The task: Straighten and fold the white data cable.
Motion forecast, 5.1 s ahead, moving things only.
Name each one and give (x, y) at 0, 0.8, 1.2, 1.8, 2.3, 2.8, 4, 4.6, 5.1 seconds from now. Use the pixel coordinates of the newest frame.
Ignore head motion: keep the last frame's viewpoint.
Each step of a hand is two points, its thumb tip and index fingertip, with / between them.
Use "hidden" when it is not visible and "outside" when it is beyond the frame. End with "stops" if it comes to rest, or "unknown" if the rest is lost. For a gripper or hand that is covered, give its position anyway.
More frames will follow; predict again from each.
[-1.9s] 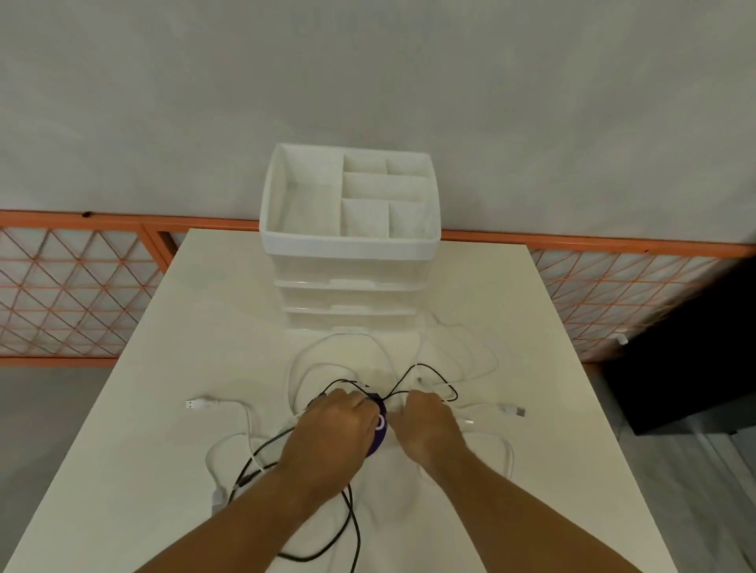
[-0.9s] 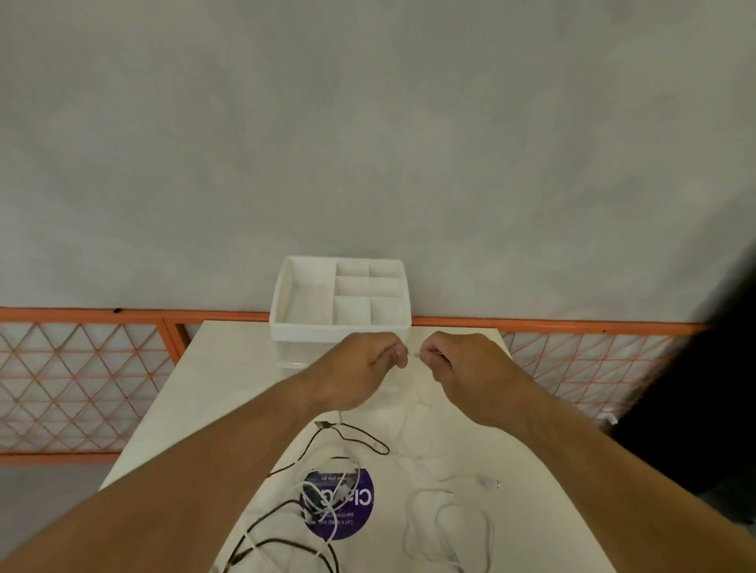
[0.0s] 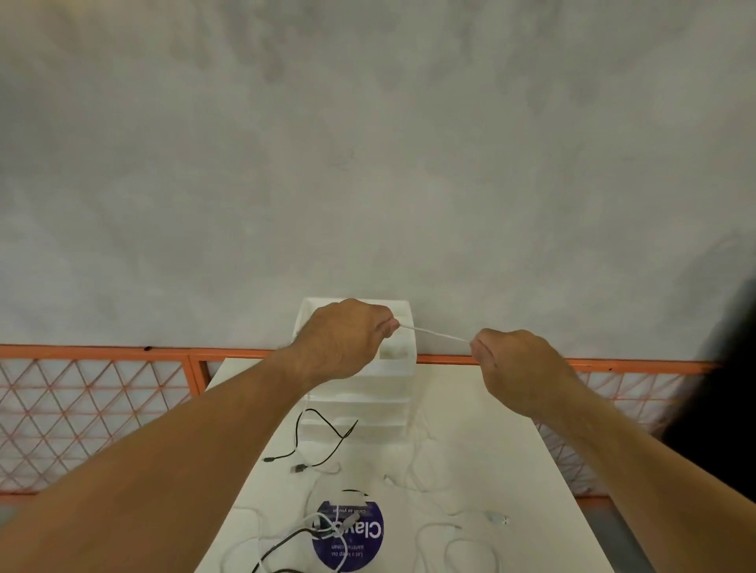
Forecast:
long white data cable: (408, 327) (419, 328) (410, 318) (436, 318) (457, 330) (433, 331) (428, 301) (432, 299) (395, 282)
short thin black cable: (317, 419) (281, 437) (313, 464) (311, 436) (266, 438) (336, 449) stops
left hand: (392, 316)/(381, 337) (369, 309)/(361, 330) (401, 305)/(392, 326) (382, 309)/(369, 328) (353, 309)/(335, 336) (400, 308)/(390, 327) (314, 282)/(313, 298) (406, 287)/(389, 300) (354, 270)/(355, 284)
right hand: (483, 345)/(488, 360) (548, 369)/(547, 387) (428, 320)/(414, 334) (510, 315)/(526, 344) (592, 341)/(584, 346) (450, 337)/(451, 311) (513, 300)/(517, 325) (443, 323)/(432, 311) (412, 278)/(434, 312)

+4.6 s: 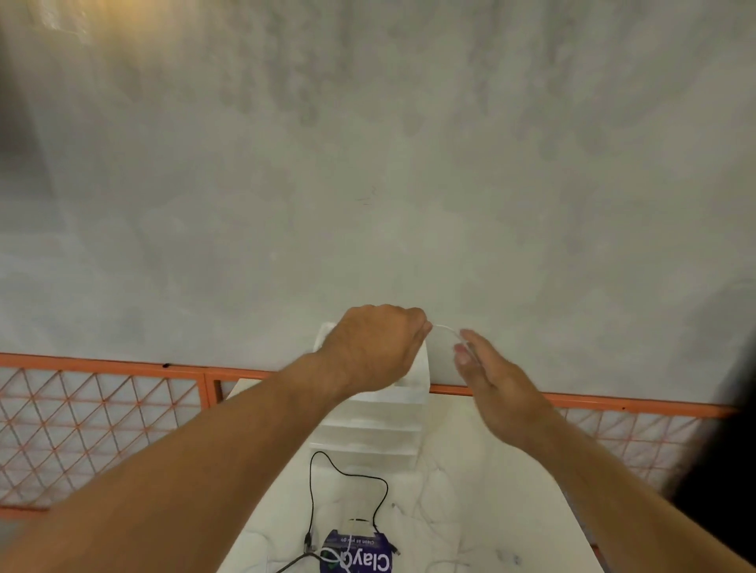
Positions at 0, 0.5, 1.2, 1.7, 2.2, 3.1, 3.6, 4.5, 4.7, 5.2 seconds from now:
long white data cable: (449, 330) (416, 313) (406, 327) (348, 354) (410, 333) (359, 334) (399, 306) (372, 321) (397, 322) (410, 319)
left hand: (427, 318)/(410, 329) (380, 300)/(379, 313) (302, 313)/(315, 314) (167, 357)/(183, 354) (399, 319)/(407, 353) (263, 307)/(288, 336) (380, 300)/(363, 340) (359, 295)/(380, 317) (390, 307)/(390, 338) (356, 309)/(343, 334)
right hand: (461, 353)/(449, 342) (434, 310)/(453, 343) (478, 334)/(504, 370) (480, 354)/(509, 389) (416, 325)/(431, 345) (425, 311)/(441, 339) (420, 298)/(439, 334) (409, 307)/(414, 333) (416, 313)/(424, 341) (483, 311)/(497, 343)

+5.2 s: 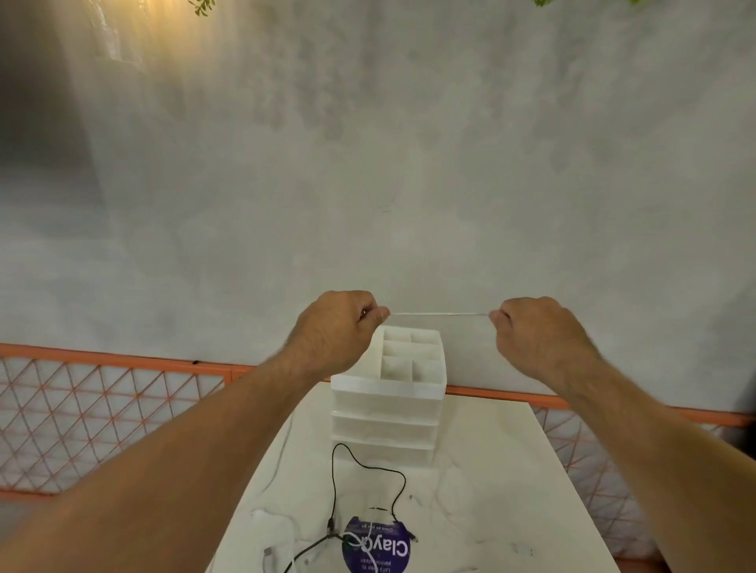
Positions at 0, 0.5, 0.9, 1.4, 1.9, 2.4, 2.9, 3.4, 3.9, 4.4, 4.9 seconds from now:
long white data cable: (431, 313) (418, 321) (409, 327) (374, 352) (304, 372) (258, 396) (235, 517) outside outside outside outside
left hand: (383, 303)/(371, 325) (404, 300)/(391, 329) (358, 315)/(344, 340) (327, 323)/(316, 347) (317, 336)/(316, 357) (224, 391)/(215, 420) (186, 514)/(157, 550) outside outside outside outside
right hand: (498, 307)/(511, 336) (428, 332)/(414, 347) (472, 318)/(474, 339) (477, 349)/(473, 350) (339, 364)/(328, 383) (367, 355)/(376, 373) (378, 465)/(391, 492) outside outside outside outside

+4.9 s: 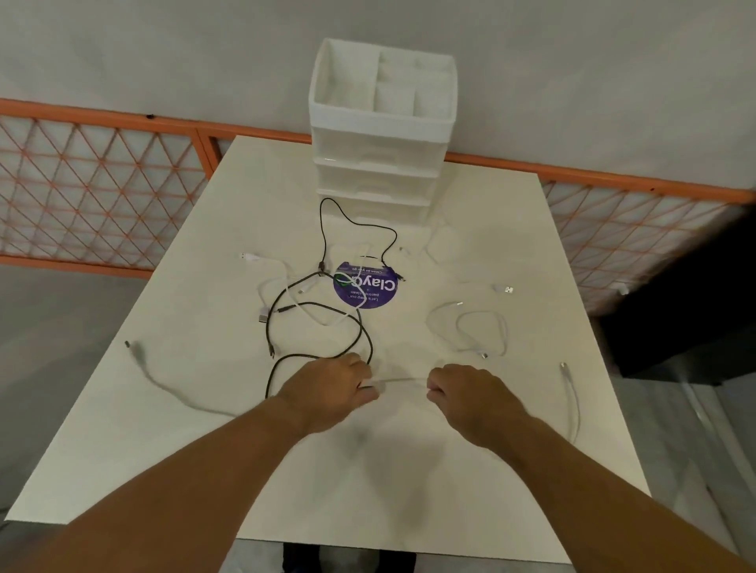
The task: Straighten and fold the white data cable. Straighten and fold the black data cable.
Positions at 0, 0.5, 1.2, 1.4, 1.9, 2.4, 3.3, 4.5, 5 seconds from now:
long white data cable: (400, 380) (406, 383) (358, 404) (358, 404) (358, 404) hidden hidden hidden hidden
long thick black data cable: (325, 354) (325, 354) (325, 354) (324, 357) (337, 332) (350, 89) (448, 64) outside outside
left hand: (374, 389)/(367, 379) (346, 383)/(348, 389) (285, 335)/(264, 346) (270, 343)/(267, 348) (274, 148)/(283, 170) outside outside outside outside
right hand: (429, 386)/(434, 393) (454, 393)/(453, 397) (423, 402)/(449, 410) (402, 391)/(428, 404) (383, 273)/(388, 258) outside outside outside outside

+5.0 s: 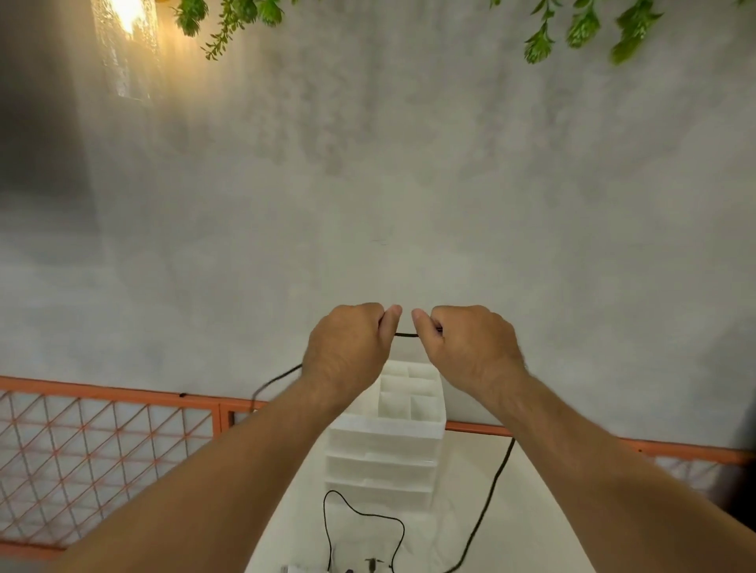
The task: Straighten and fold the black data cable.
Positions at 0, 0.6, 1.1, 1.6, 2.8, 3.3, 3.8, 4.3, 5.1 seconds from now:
long thick black data cable: (409, 336) (385, 341) (402, 324) (420, 346) (404, 308) (386, 425) (318, 435) (418, 356) (402, 337)
left hand: (396, 298)/(372, 339) (306, 301)/(274, 331) (370, 316)/(372, 345) (411, 332)/(395, 359) (314, 315)/(300, 342) (404, 327)/(406, 362) (414, 347)/(405, 375) (410, 341)/(386, 370) (386, 324)/(365, 356)
right hand: (419, 304)/(445, 344) (466, 325)/(496, 353) (431, 296)/(448, 330) (426, 332)/(442, 353) (499, 311)/(510, 343) (424, 330)/(416, 344) (427, 350)/(424, 365) (439, 351)/(449, 367) (449, 326)/(450, 346)

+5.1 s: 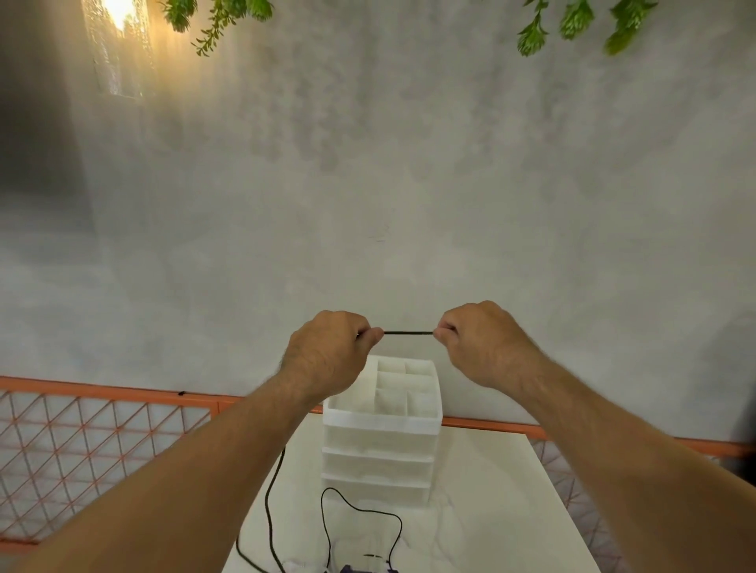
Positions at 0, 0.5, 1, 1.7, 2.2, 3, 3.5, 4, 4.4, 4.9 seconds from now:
long thick black data cable: (396, 333) (379, 328) (390, 332) (405, 318) (402, 309) (398, 316) (427, 326) (418, 333) (400, 325) (412, 325)
left hand: (379, 321)/(357, 353) (376, 317)/(351, 349) (384, 318)/(376, 342) (357, 307)/(344, 333) (386, 295)/(383, 317) (370, 307)/(363, 329) (343, 314)/(342, 326) (385, 306)/(378, 328) (387, 310)/(385, 335) (356, 317)/(356, 338)
right hand: (442, 322)/(443, 342) (448, 339)/(443, 332) (403, 325)/(407, 353) (487, 311)/(512, 344) (448, 314)/(448, 288) (426, 304)/(453, 339) (514, 319)/(543, 353) (448, 328)/(443, 316) (410, 317)/(415, 350) (460, 318)/(489, 350)

